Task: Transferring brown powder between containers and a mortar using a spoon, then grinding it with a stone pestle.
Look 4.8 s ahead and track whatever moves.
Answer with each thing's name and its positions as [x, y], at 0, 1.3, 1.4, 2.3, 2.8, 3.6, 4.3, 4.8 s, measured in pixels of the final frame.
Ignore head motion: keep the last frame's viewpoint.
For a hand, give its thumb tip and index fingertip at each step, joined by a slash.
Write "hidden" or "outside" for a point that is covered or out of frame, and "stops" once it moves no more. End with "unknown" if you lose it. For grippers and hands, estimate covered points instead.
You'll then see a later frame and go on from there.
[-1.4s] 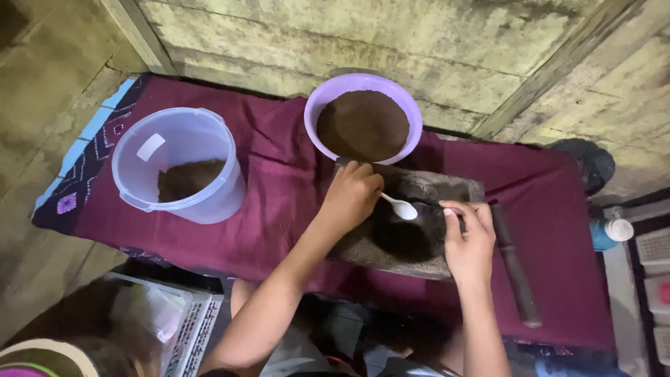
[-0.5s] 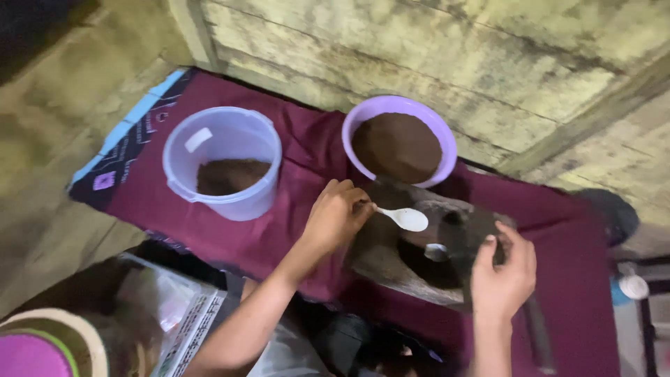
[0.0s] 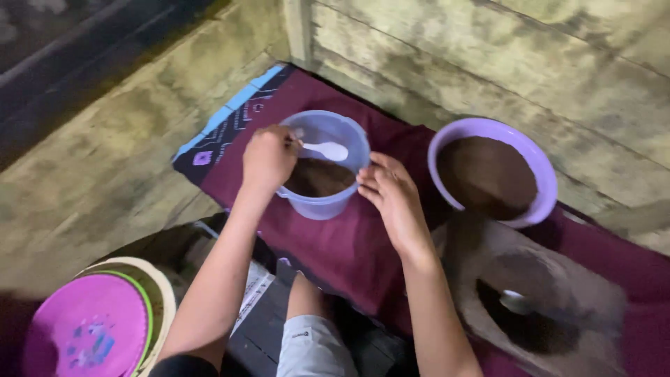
white plastic spoon: [323, 150] [311, 191] [313, 192] [319, 178] [313, 159] [368, 165] [534, 273] [521, 266]
metal spoon: [534, 310] [534, 310] [534, 310] [534, 310] [534, 310] [534, 310] [525, 307] [518, 304]
left hand: [297, 145]/[290, 143] [310, 174]/[306, 177] [311, 176]/[308, 180] [307, 163]/[314, 167] [294, 141]/[307, 146] [347, 145]/[363, 155] [524, 241]/[531, 252] [502, 252]/[501, 254]
right hand: [378, 173]/[371, 156] [347, 129]/[336, 122] [346, 130]/[336, 122] [347, 128]/[341, 118] [363, 117]/[351, 122] [395, 167]/[373, 153] [581, 289]/[545, 261] [581, 314]/[593, 295]

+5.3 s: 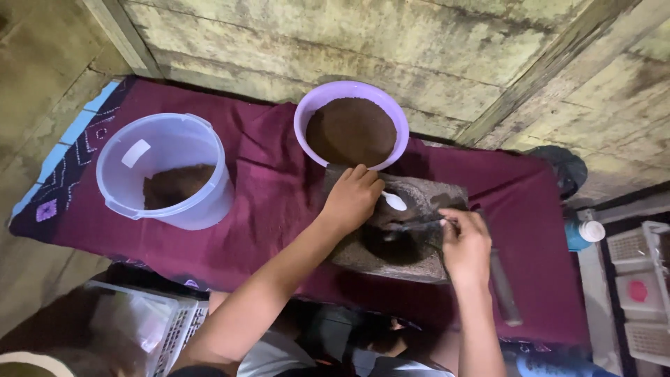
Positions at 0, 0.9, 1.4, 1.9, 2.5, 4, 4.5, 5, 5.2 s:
white plastic spoon: [393, 200] [384, 221] [384, 216] [380, 226] [360, 197] [192, 194] [202, 201] [190, 185] [189, 177]
left hand: [374, 190]/[375, 190] [374, 211]/[375, 213] [374, 207]/[378, 202] [372, 213]/[376, 208] [328, 190]/[330, 193] [178, 176]/[182, 179] [190, 185]/[191, 187] [173, 172]/[181, 178] [164, 166]/[175, 170]
right hand: [445, 223]/[440, 211] [447, 231]/[439, 224] [462, 232]/[450, 228] [452, 228]/[444, 223] [464, 223]/[466, 213] [179, 142]/[169, 139] [184, 135]/[173, 131] [183, 128]/[174, 124] [188, 129]/[179, 122]

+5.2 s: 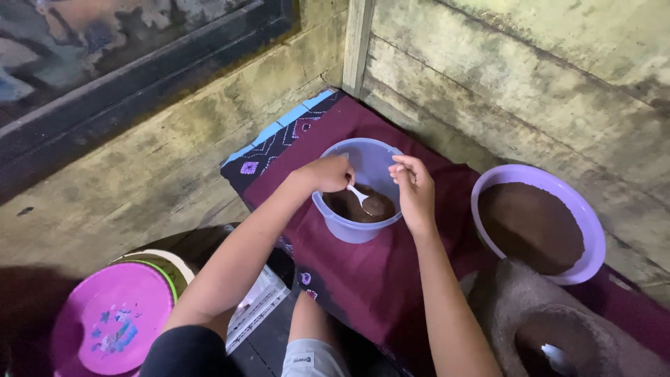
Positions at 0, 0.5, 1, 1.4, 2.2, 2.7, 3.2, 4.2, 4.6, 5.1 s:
white plastic spoon: [362, 198] [364, 188] [398, 202] [488, 274] [564, 337] [550, 317] [454, 205] [363, 189] [358, 208] [360, 212]
left hand: [350, 181]/[354, 187] [347, 172]/[352, 175] [378, 182]/[381, 188] [475, 241]/[478, 249] [539, 308]/[547, 316] [518, 292]/[517, 291] [423, 193]/[425, 195] [344, 189]/[343, 193] [345, 200]/[344, 201] [352, 200]/[346, 197]
right hand: [400, 168]/[393, 158] [409, 177]/[409, 161] [433, 202]/[412, 188] [504, 277]/[484, 258] outside outside/[615, 360] [486, 253]/[482, 231] [403, 176]/[409, 157] [393, 184]/[393, 168] [400, 182]/[399, 168]

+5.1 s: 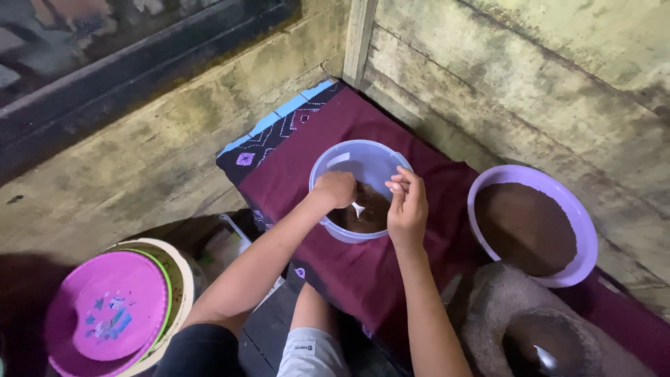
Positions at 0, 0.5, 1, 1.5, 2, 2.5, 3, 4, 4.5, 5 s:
white plastic spoon: [358, 208] [366, 191] [363, 182] [379, 184] [462, 246] [562, 336] [558, 331] [525, 327] [534, 327] [512, 361]
metal spoon: [549, 359] [549, 359] [549, 359] [549, 359] [549, 359] [549, 359] [549, 359] [549, 359] [561, 371] [594, 371]
left hand: [350, 196]/[344, 194] [357, 180]/[349, 178] [350, 173]/[341, 170] [360, 170]/[357, 168] [448, 220]/[445, 227] [556, 306]/[535, 309] [529, 299]/[529, 300] [515, 311]/[514, 313] [519, 314]/[520, 317] [511, 338]/[512, 337]
right hand: [400, 183]/[400, 169] [415, 179]/[410, 162] [416, 185]/[423, 166] [431, 204]/[417, 191] [486, 258]/[472, 239] [597, 376]/[582, 342] outside/[606, 352] outside/[591, 373] outside outside

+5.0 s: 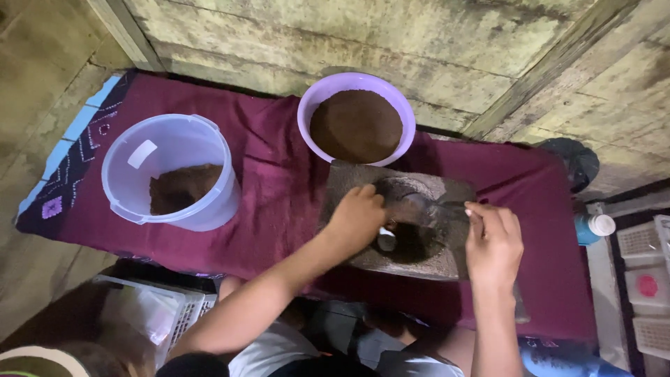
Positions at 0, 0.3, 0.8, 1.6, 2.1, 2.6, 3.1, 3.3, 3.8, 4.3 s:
white plastic spoon: [385, 237] [379, 200] [376, 226] [381, 221] [378, 225] [374, 213] [241, 159] [202, 166] [202, 181] [202, 193]
metal spoon: [442, 206] [422, 214] [432, 212] [419, 223] [414, 220] [420, 227] [424, 222] stops
left hand: [378, 220]/[378, 218] [366, 194]/[364, 191] [370, 211]/[370, 213] [372, 210]/[372, 211] [366, 213]/[368, 212] [344, 199]/[342, 203] [201, 172]/[206, 170] [162, 168]/[164, 174] [185, 165]/[191, 167] [191, 166]/[195, 171]
right hand: [473, 211]/[468, 208] [447, 221]/[447, 215] [449, 218]/[445, 217] [432, 222]/[429, 216] [427, 223]/[426, 213] [448, 224]/[436, 215] [298, 190]/[289, 181] [230, 169]/[221, 161] [181, 135]/[168, 128] [188, 125]/[177, 122]

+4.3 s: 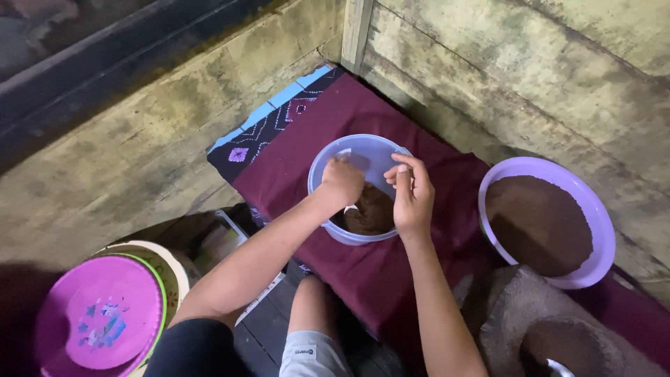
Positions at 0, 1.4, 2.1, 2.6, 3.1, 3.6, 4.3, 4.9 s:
white plastic spoon: [350, 208] [359, 182] [363, 177] [358, 184] [374, 181] [480, 268] [551, 339] [555, 337]
left hand: [355, 182]/[353, 185] [343, 170]/[338, 167] [348, 160]/[344, 164] [346, 170]/[340, 167] [364, 167]/[358, 161] [481, 245]/[466, 247] [549, 316]/[533, 311] [535, 305]/[537, 309]
right hand: [404, 166]/[393, 157] [434, 184]/[421, 167] [428, 180]/[412, 174] [421, 187]/[417, 171] [420, 193]/[392, 189] [513, 282]/[480, 253] outside outside

